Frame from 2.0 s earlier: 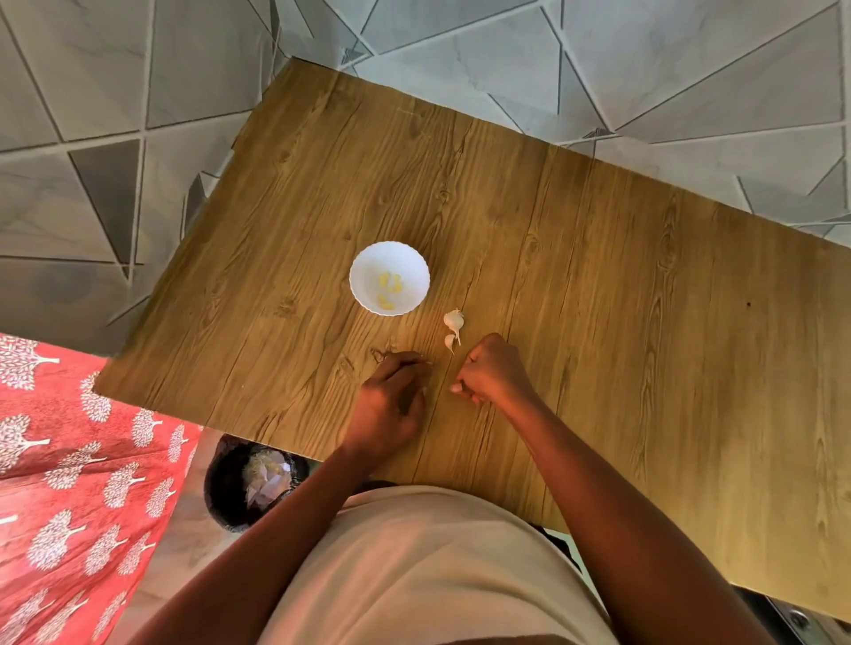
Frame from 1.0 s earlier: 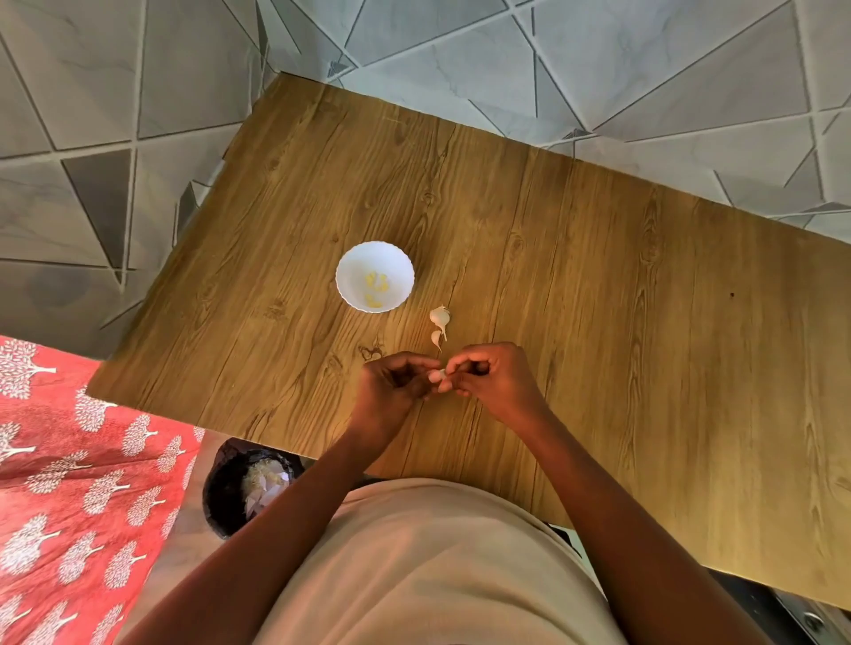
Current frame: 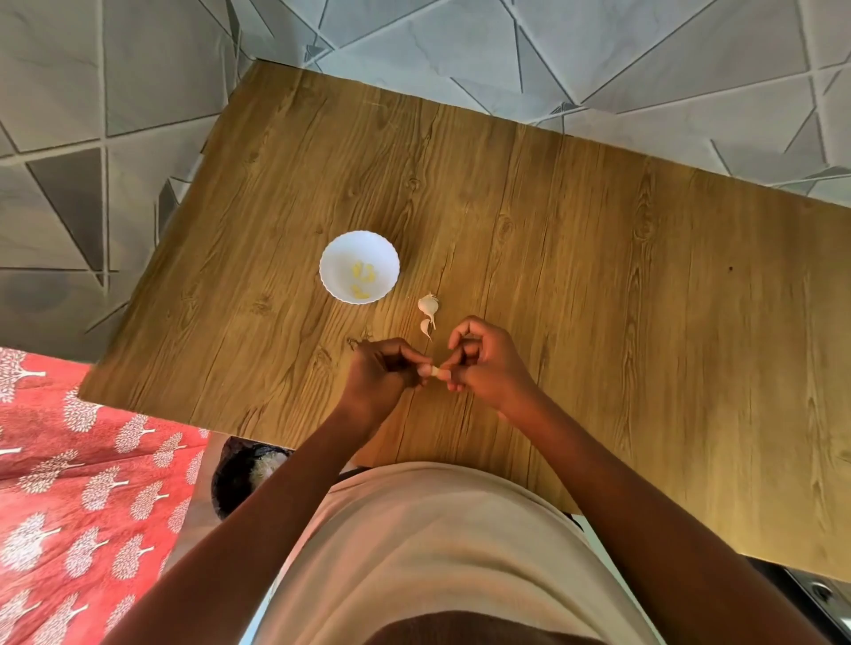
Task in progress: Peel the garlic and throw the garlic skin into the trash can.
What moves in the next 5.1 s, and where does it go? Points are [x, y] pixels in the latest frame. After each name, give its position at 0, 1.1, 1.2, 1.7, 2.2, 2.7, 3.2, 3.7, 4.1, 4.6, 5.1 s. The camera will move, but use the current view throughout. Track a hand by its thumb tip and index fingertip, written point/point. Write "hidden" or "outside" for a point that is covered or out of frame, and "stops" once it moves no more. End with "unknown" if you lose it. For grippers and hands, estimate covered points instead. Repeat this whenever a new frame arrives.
garlic clove: [437, 372] [430, 360] [431, 359] [424, 361] [429, 353] [427, 356] [383, 342] [367, 344] stops
garlic skin scraps: hidden hidden hidden hidden [418, 362] [418, 362] [419, 362] [415, 377] [412, 390] [408, 408] [390, 405]
left hand: [424, 373]/[427, 367] [422, 362]/[423, 356] [424, 361]/[426, 355] [407, 373]/[421, 361] [405, 372]/[410, 365] [424, 356]/[426, 352] [372, 352]/[377, 341] [342, 378]/[349, 360] [368, 393]/[373, 378] [381, 372]/[432, 365] [378, 364]/[429, 354]
right hand: [449, 372]/[453, 354] [444, 360]/[433, 348] [442, 359]/[432, 349] [440, 364]/[432, 356] [439, 356]/[435, 351] [435, 359]/[433, 354] [460, 368]/[448, 345] [415, 384]/[410, 351] [443, 402]/[435, 369] [418, 397]/[397, 386] [412, 394]/[425, 390]

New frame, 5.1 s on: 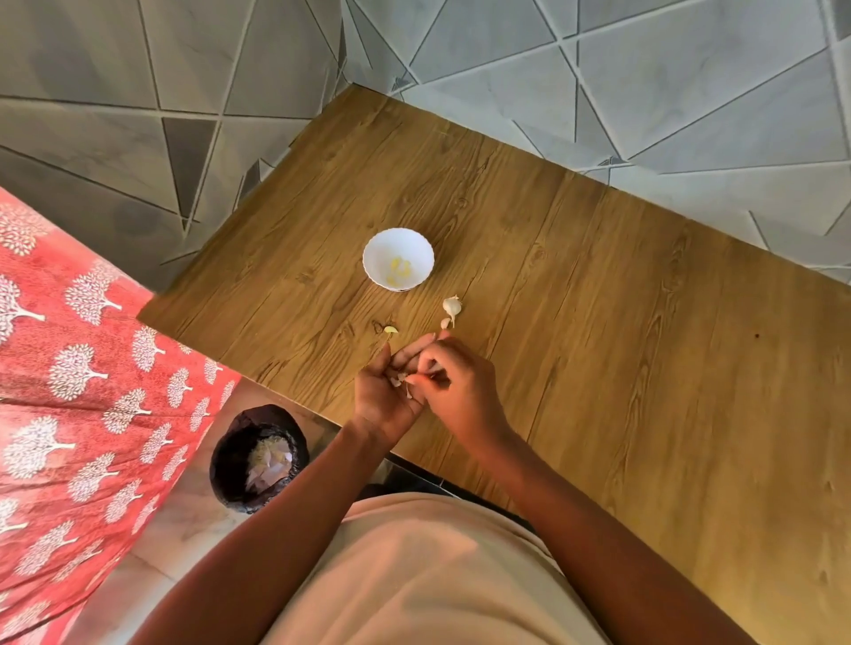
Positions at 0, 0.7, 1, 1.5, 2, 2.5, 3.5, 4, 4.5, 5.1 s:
garlic skin scraps: [398, 382] [355, 379] [358, 379] [360, 382] [363, 386] [364, 388] [271, 433] [203, 467] hidden hidden
left hand: [395, 344]/[443, 342] [347, 342]/[395, 336] [349, 342]/[397, 338] [350, 343]/[399, 341] [350, 347]/[402, 342] [350, 348]/[403, 345] [258, 397]/[297, 376] [179, 452]/[214, 431] [222, 463]/[244, 448] [217, 470]/[244, 457]
right hand: [420, 372]/[432, 369] [452, 396]/[434, 380] [456, 404]/[449, 388] [430, 380]/[432, 368] [464, 378]/[462, 371] [451, 379]/[443, 376] [308, 409]/[305, 414] [207, 451]/[195, 446] [240, 470]/[240, 465] [224, 476]/[220, 473]

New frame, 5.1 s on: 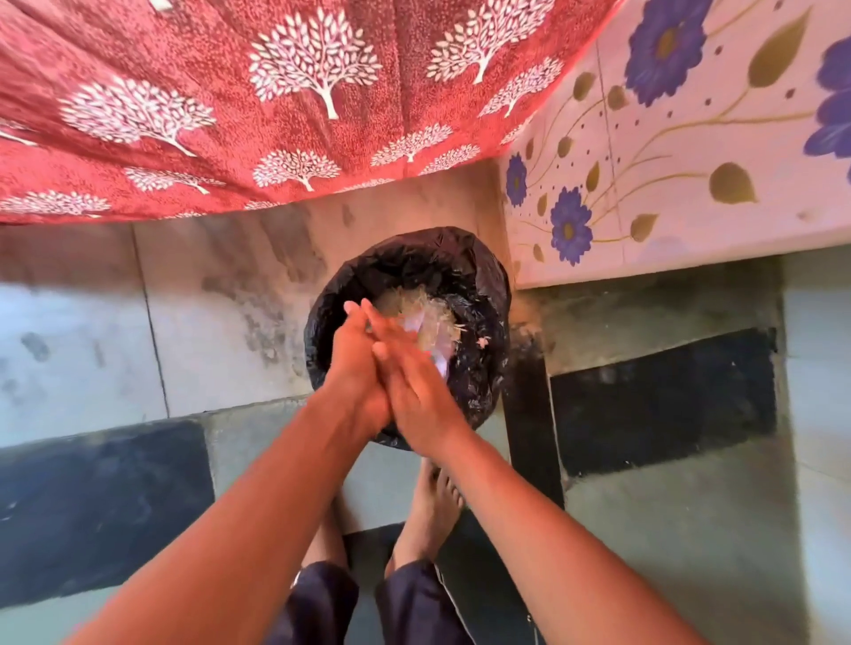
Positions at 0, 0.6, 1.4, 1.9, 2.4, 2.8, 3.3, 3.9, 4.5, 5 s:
left hand: [357, 297]/[406, 316] [415, 378]/[439, 365] unknown
right hand: [369, 345]/[360, 314] [471, 380]/[462, 357] unknown

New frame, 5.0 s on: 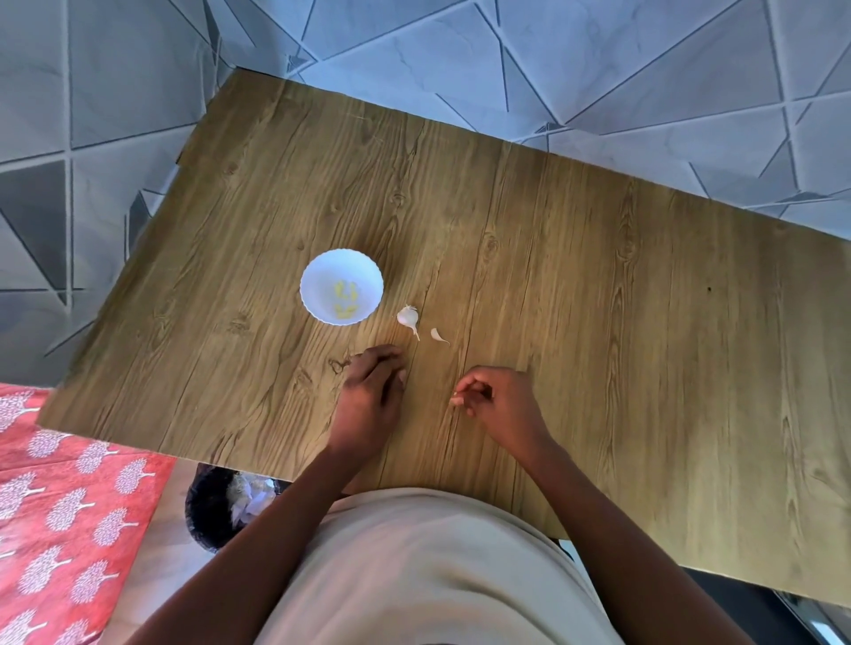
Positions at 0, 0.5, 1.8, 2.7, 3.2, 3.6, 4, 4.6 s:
small garlic clove: hidden hidden [454, 376] [446, 384] [442, 387] [456, 386] [459, 393] [452, 386]
left hand: [398, 373]/[401, 361] [398, 373]/[401, 361] [444, 382]/[453, 380] [436, 397]/[444, 393] [438, 390]/[441, 385] [450, 385]/[460, 378] [454, 392]/[460, 382] [441, 382]/[448, 382]
right hand: [458, 396]/[454, 396] [448, 391]/[461, 380] [478, 380]/[467, 377] [474, 394]/[462, 382] [466, 396]/[458, 387] [468, 385]/[460, 390] [468, 391]/[455, 394] [464, 399]/[463, 407]

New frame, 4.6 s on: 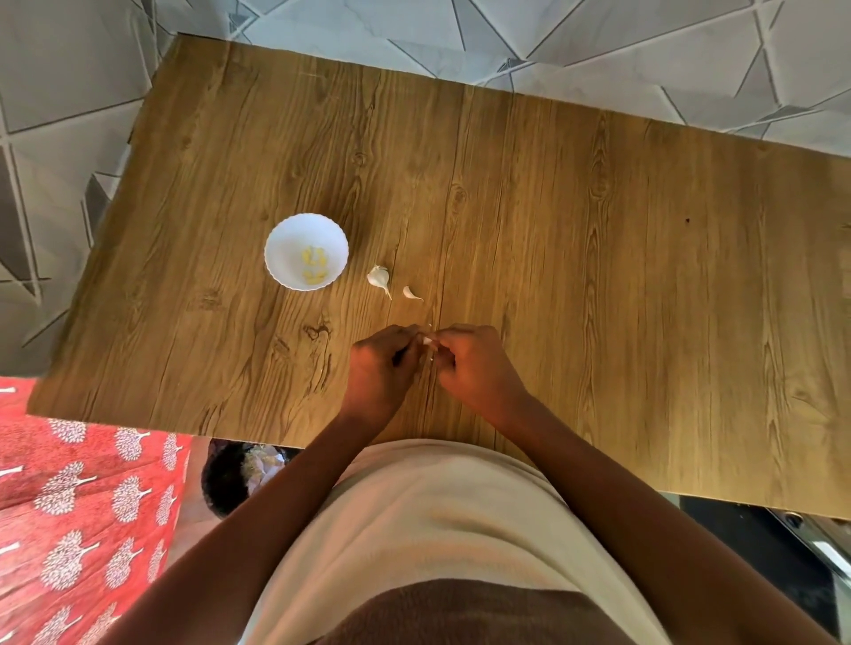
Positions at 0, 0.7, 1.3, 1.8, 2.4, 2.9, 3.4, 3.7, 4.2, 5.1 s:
right hand: [437, 350]/[437, 358] [428, 342]/[423, 342] [430, 352]/[433, 344] [437, 341]/[424, 331] [437, 334]/[423, 332] [433, 335]/[424, 335] [432, 334]/[431, 329] [431, 331]/[432, 328] [436, 328]/[436, 327] [442, 330]/[439, 329]

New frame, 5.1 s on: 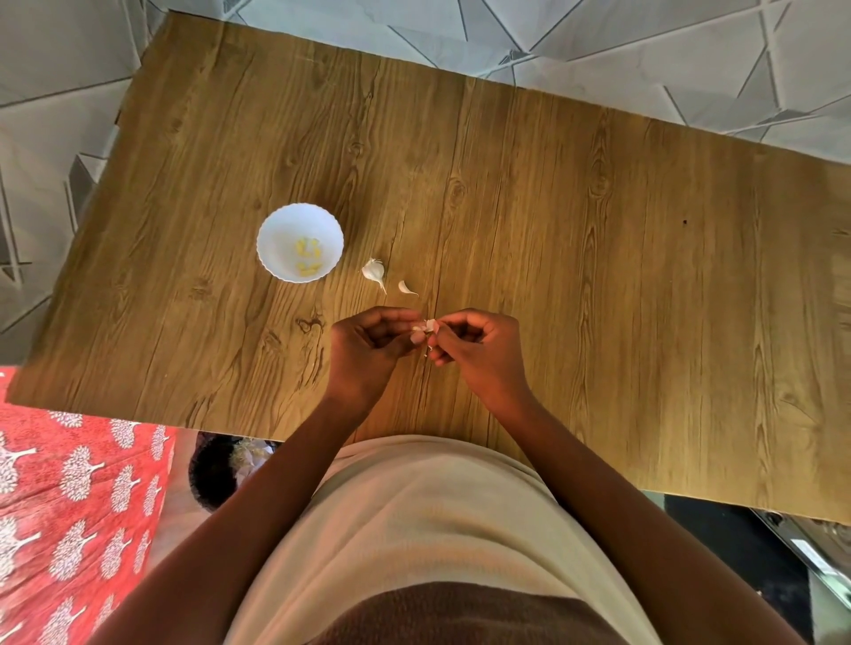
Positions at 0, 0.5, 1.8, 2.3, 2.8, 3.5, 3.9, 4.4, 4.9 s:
small garlic clove: [427, 326] [396, 333] [366, 319] [347, 324] stops
left hand: [421, 339]/[416, 317] [391, 340]/[398, 325] [359, 327]/[360, 311] [354, 365]/[360, 346] [356, 370]/[346, 343] [336, 336]/[334, 331] [329, 339]/[332, 328] [407, 380]/[408, 347] [373, 387]/[370, 349]
right hand: [437, 327]/[434, 325] [443, 349]/[444, 350] [436, 332]/[432, 318] [413, 358]/[407, 331] [411, 380]/[401, 352] [361, 335]/[353, 325] [395, 343]/[380, 338] [452, 349]/[435, 325] [410, 381]/[394, 354]

